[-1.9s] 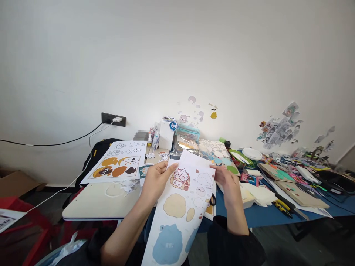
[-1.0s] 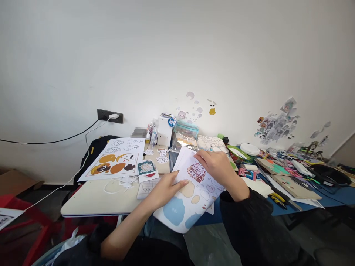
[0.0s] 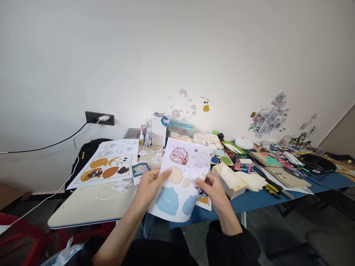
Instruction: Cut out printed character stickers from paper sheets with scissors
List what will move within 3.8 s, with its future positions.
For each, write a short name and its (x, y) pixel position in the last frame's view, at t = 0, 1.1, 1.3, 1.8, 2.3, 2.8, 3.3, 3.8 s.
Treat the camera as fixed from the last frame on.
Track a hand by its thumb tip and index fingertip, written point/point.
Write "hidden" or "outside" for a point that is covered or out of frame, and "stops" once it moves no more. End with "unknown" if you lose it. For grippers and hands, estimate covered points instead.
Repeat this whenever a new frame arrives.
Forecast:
sticker sheet with blue and tan shapes: (181, 180) (169, 180) (172, 181) (167, 179) (165, 183) (166, 187) (166, 189) (166, 192)
left hand: (172, 170)/(173, 177) (162, 173)/(162, 179) (163, 174)/(162, 181) (158, 172)/(159, 173) (155, 177)/(156, 176) (157, 181)/(158, 183) (157, 186)/(155, 196) (158, 190)/(159, 199)
right hand: (199, 175)/(197, 173) (193, 188)/(188, 190) (190, 193)/(186, 195) (188, 197)/(187, 203) (193, 184)/(186, 186) (189, 168)/(192, 182) (191, 161)/(193, 175) (195, 156)/(193, 167)

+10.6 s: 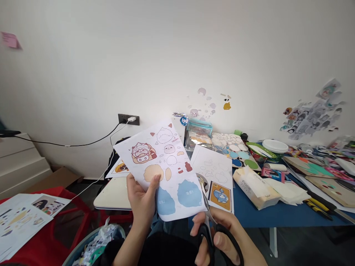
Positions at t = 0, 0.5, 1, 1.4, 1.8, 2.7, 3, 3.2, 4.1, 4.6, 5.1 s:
sticker sheet with blue and tan shapes: (163, 170) (169, 169) (174, 167) (175, 170) (176, 173) (172, 173) (172, 174) (171, 173) (200, 230) (213, 252) (214, 255)
black-handled scissors: (211, 219) (211, 213) (210, 210) (207, 220) (209, 221) (212, 227) (214, 223) (214, 222) (247, 241) (264, 235) (270, 242)
left hand: (156, 173)/(143, 166) (163, 170)/(153, 164) (167, 168)/(158, 158) (167, 168)/(160, 158) (169, 169)/(162, 158) (164, 175)/(151, 163) (163, 175)/(151, 163) (163, 174)/(151, 162) (207, 208)/(207, 212) (226, 235)/(221, 241) (227, 238)/(225, 243)

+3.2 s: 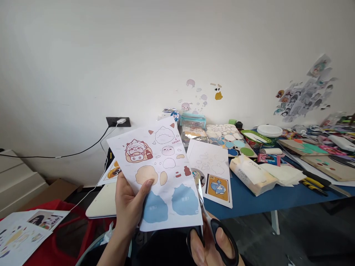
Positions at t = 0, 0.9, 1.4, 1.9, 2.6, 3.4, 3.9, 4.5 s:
sticker sheet with blue and tan shapes: (160, 174) (188, 233) (203, 255) (204, 257) (185, 184) hidden hidden (165, 189)
sticker sheet with grey character: hidden hidden hidden hidden hidden hidden (205, 159) (207, 150)
black-handled scissors: (206, 220) (239, 237) (254, 231) (262, 237) (264, 227) hidden hidden (225, 216)
left hand: (150, 176)/(137, 165) (196, 208)/(196, 211) (216, 234)/(211, 241) (218, 238)/(216, 243) (149, 193)/(114, 172) (121, 123)/(135, 131) (182, 135)/(175, 145) (187, 142)/(194, 131)
right hand: (218, 224)/(190, 212) outside/(227, 234) (257, 247)/(244, 245) outside/(258, 248) outside/(247, 219) unknown

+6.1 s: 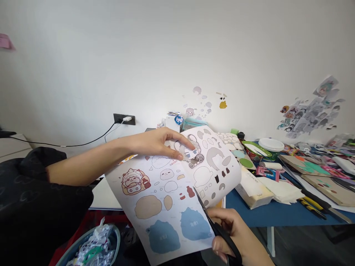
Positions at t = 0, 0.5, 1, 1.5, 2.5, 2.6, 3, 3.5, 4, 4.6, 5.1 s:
sticker sheet with blue and tan shapes: (164, 201) (164, 202) (170, 205) (168, 210) (168, 214) (169, 215) (169, 215) (170, 216) (161, 219) (163, 220) (158, 216)
sticker sheet with grey character: (210, 163) (210, 162) (211, 161) (210, 160) (211, 161) (212, 161) (218, 162) (225, 165) (228, 165) (229, 166) (218, 167)
black-handled scissors: (214, 225) (213, 224) (211, 220) (210, 221) (209, 217) (208, 215) (209, 213) (209, 208) (206, 205) (203, 203) (215, 215)
left hand: (185, 157)/(195, 151) (187, 160)/(198, 152) (183, 173)/(202, 155) (184, 177)/(204, 157) (189, 188)/(210, 165) (191, 189)/(211, 166) (193, 194)/(215, 169) (198, 202)/(220, 173) (200, 207)/(221, 177) (195, 208)/(220, 179) (187, 198)/(208, 170)
right hand: (206, 248)/(198, 235) (208, 247)/(198, 237) (206, 242)/(192, 225) (202, 243)/(193, 232) (201, 236)/(189, 225) (198, 238)/(189, 226) (196, 230)/(187, 218) (198, 223)/(186, 212) (192, 217)/(190, 214) (188, 212)/(190, 211) (209, 241)/(207, 220)

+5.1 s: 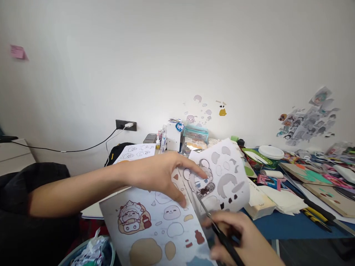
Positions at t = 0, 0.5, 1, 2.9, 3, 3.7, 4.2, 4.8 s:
sticker sheet with blue and tan shapes: (158, 229) (132, 207) (107, 214) hidden hidden hidden hidden hidden
sticker sheet with grey character: (219, 177) (185, 172) (169, 160) (131, 161) stops
black-handled scissors: (216, 229) (224, 171) (202, 163) hidden hidden (223, 184) (235, 198) (243, 205)
left hand: (188, 209)/(209, 180) (157, 194)/(180, 172) (133, 179)/(156, 160) unknown
right hand: (211, 258)/(208, 234) (213, 173)/(215, 164) (189, 168)/(195, 160) unknown

